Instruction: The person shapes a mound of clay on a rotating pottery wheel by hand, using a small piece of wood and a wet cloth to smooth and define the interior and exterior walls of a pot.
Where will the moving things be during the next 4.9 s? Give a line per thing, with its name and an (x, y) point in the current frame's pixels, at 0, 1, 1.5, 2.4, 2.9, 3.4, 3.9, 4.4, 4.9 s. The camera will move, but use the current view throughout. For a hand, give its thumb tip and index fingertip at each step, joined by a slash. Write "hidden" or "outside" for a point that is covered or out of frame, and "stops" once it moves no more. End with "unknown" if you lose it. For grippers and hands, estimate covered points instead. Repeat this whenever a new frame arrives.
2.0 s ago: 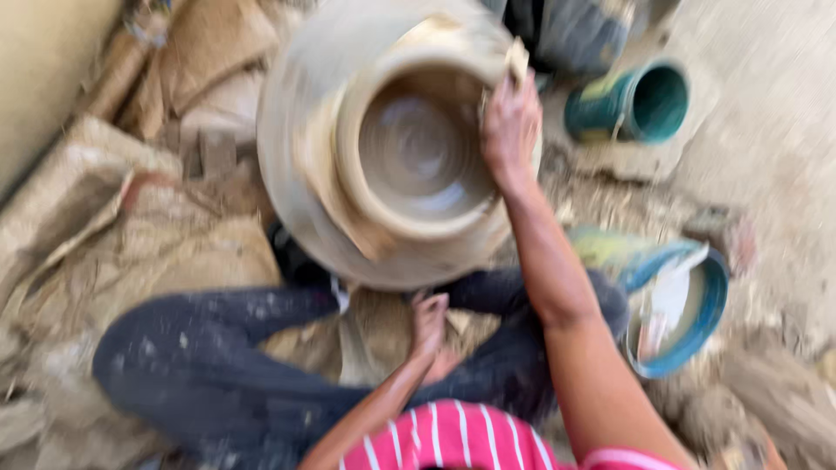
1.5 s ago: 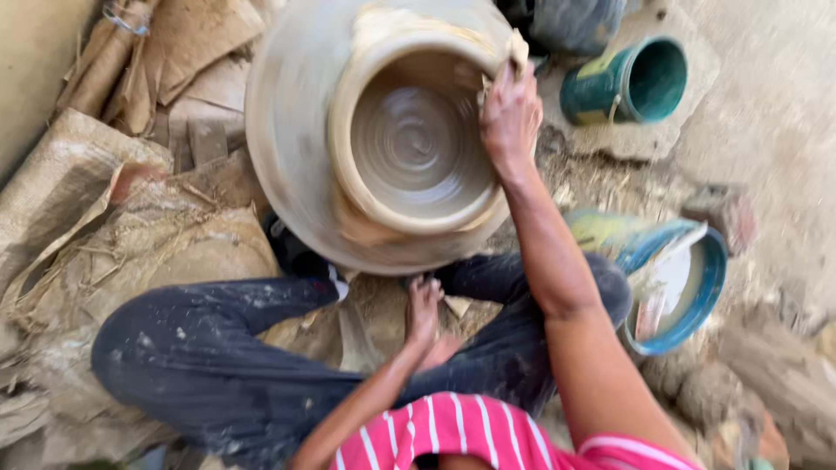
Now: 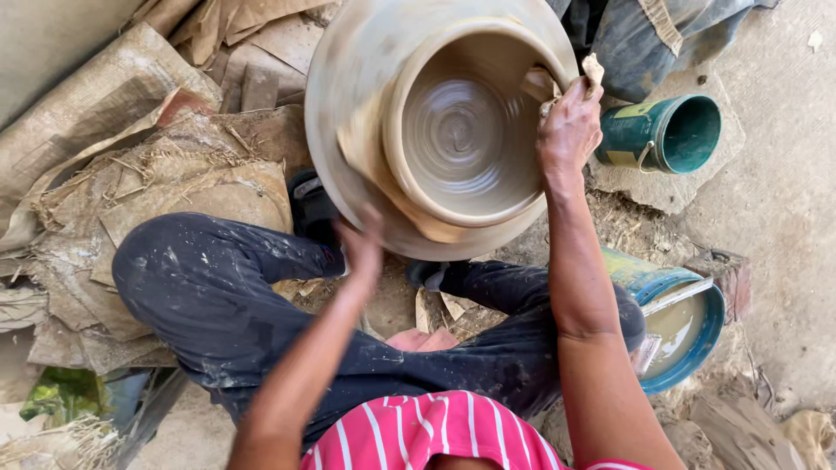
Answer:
round grey pottery wheel: (441, 124) (437, 133) (427, 133) (436, 125) (438, 131) (439, 118) (448, 126) (440, 116) (444, 119)
wet beige cloth strip: (559, 86) (556, 93) (541, 130) (547, 91) (553, 100) stops
left hand: (383, 218)/(362, 216) (384, 220)/(379, 221) (404, 231)/(384, 228) (363, 197)/(335, 195) (341, 184)/(310, 189) (382, 214)/(359, 212) (420, 232)/(397, 228) (407, 224)/(377, 213) (321, 97)/(315, 92)
right hand: (556, 103)/(576, 86) (557, 111)/(579, 92) (548, 118)/(563, 95) (565, 95)/(583, 97) (569, 103)/(587, 100) (570, 109)/(594, 100) (571, 103)/(593, 101) (572, 107)/(595, 104) (577, 102)/(605, 101)

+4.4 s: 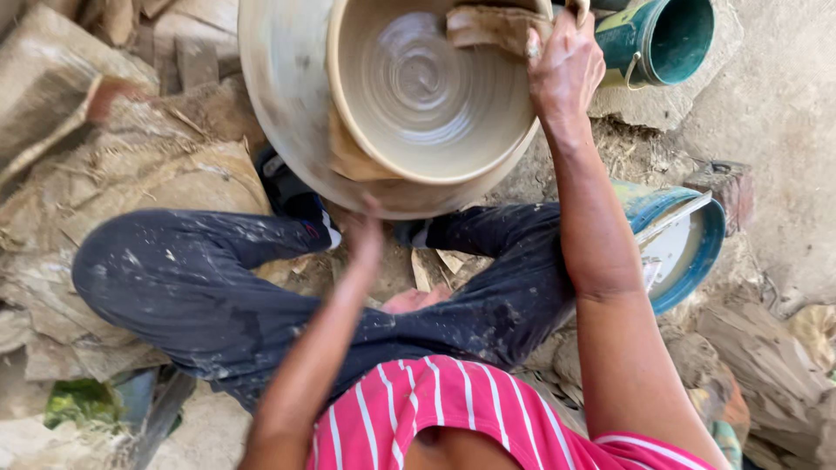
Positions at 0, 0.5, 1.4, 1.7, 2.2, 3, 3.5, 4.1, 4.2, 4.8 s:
round grey pottery wheel: (391, 72) (396, 74) (404, 89) (409, 79) (408, 75) (410, 85) (402, 82) (409, 82) (402, 88) (399, 74)
wet clay pot: (434, 72) (435, 69) (443, 92) (450, 77) (453, 84) (451, 90) (442, 83) (453, 83) (446, 89) (444, 77)
wet beige cloth strip: (507, 26) (509, 34) (478, 71) (431, 38) (432, 34) (444, 36) (445, 33) (451, 37) (448, 39) (457, 32)
left hand: (376, 200)/(346, 191) (246, 77)/(244, 70) (248, 59)/(234, 49) (325, 182)/(312, 183) (299, 133)/(282, 133) (296, 172)/(276, 177) (303, 183)/(280, 189) (372, 205)/(332, 198) (335, 199)/(300, 202) (363, 202)/(343, 202)
right hand: (533, 37)/(559, 29) (537, 31)/(570, 24) (554, 41)/(553, 20) (385, 118)/(400, 43) (386, 111)/(397, 35) (392, 109)/(409, 37) (398, 103)/(423, 33) (394, 104)/(422, 31) (395, 104)/(423, 34) (398, 101)/(430, 36)

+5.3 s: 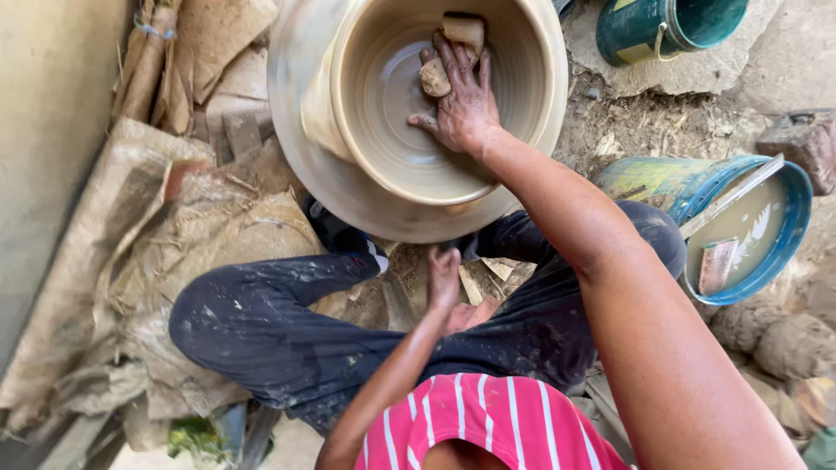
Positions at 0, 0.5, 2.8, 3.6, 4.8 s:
round grey pottery wheel: (417, 94) (415, 97) (363, 100) (349, 104) (387, 71)
wet clay pot: (444, 89) (454, 86) (396, 90) (377, 81) (417, 65)
wet beige cloth strip: (452, 47) (463, 45) (488, 22) outside (507, 17)
left hand: (424, 225)/(397, 219) (385, 208)/(361, 204) (244, 116)/(223, 125) (409, 226)/(417, 239) (312, 179)/(297, 185)
right hand: (410, 117)/(432, 47) (415, 116)/(439, 48) (503, 6)/(489, 1) (478, 13)/(504, 11) (511, 19)/(536, 19)

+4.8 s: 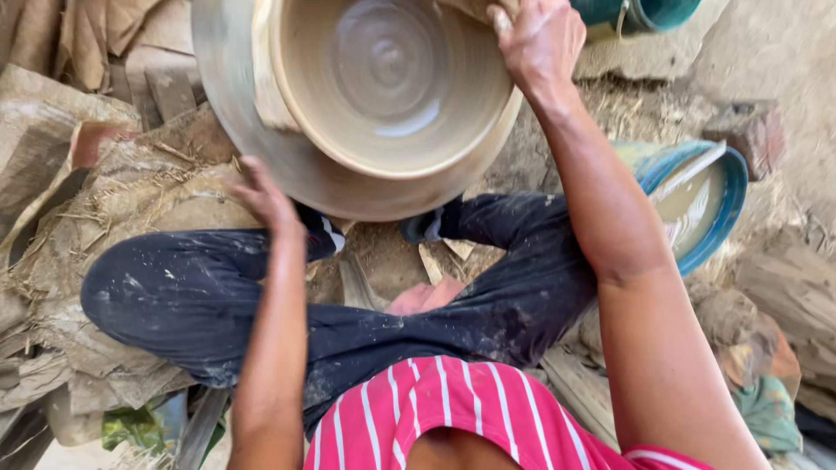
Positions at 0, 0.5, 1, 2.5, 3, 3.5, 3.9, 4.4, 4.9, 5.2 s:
round grey pottery wheel: (359, 63) (379, 57) (390, 76) (423, 73) (423, 73) (423, 73) (398, 40) (432, 70) (476, 66) (476, 66)
wet clay pot: (393, 60) (407, 58) hidden (418, 83) (577, 122) (577, 122) (577, 122) (577, 122) (519, 46) (518, 56)
wet beige cloth strip: (486, 10) (505, 16) hidden (460, 37) (596, 156) (677, 226) (654, 263) (642, 291) hidden hidden
thin flat wooden stick: (687, 175) (687, 175) (687, 175) (687, 175) (687, 175) (687, 175) (687, 175) (649, 255) (514, 68) (493, 47)
left hand: (272, 174)/(254, 178) (344, 193)/(319, 190) (388, 214)/(357, 214) (393, 254)/(385, 242) (360, 236)/(354, 227) (302, 189)/(294, 176) (124, 20)/(94, 15) (465, 244)/(470, 227) (523, 19)/(469, 27) (539, 28)/(488, 53)

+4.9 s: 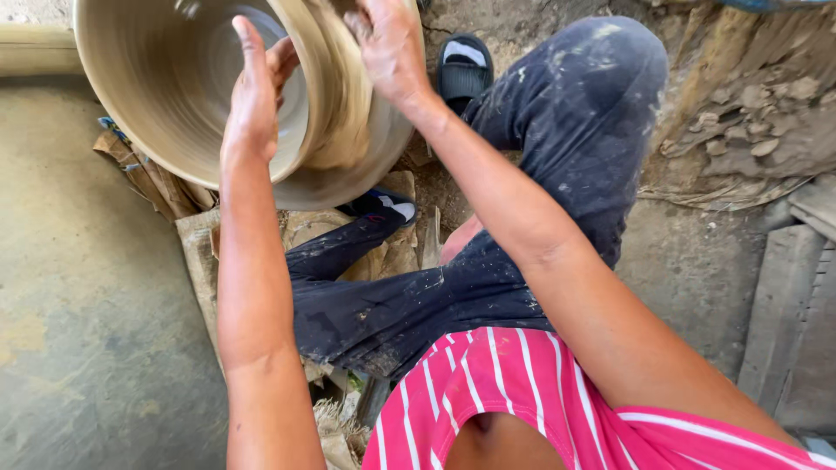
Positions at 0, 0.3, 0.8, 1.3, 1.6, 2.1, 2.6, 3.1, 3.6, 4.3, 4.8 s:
wet clay pot: (209, 65) (225, 65) (230, 67) (235, 71) (233, 65) (230, 57) (227, 51) (221, 51) (216, 52) (212, 44) (215, 52)
thin flat wooden stick: (333, 16) (319, 17) (309, 26) (300, 34) (301, 35) (299, 45) (300, 50) (297, 61) (296, 63) stops
left hand: (231, 21)/(285, 32) (253, 4)/(317, 27) outside/(320, 23) (266, 8)/(335, 52) (266, 8)/(330, 48) outside/(301, 51) outside/(295, 19) outside/(279, 23) outside/(273, 25) outside/(275, 30) (255, 14)/(276, 34)
right hand: (360, 13)/outside (348, 25)/(325, 0) unknown

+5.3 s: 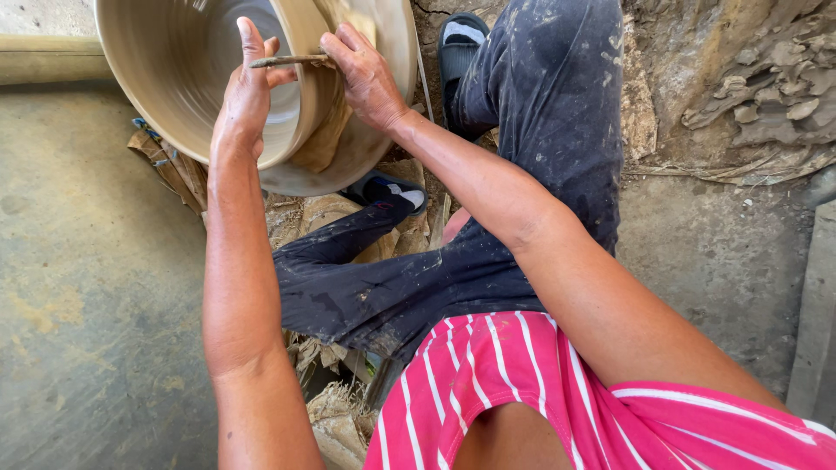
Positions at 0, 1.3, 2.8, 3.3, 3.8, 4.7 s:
round grey pottery wheel: (274, 57) (274, 57) (238, 58) (238, 52) (221, 56) (201, 136)
thin flat wooden stick: (294, 60) hidden outside stops
left hand: (242, 26)/(270, 43) outside/(614, 4) (189, 163)/(195, 163) (223, 172)/(226, 176) (206, 167)/(215, 177) (362, 212)/(360, 176)
right hand: (337, 60)/(327, 48) (668, 103)/(684, 124) outside unknown

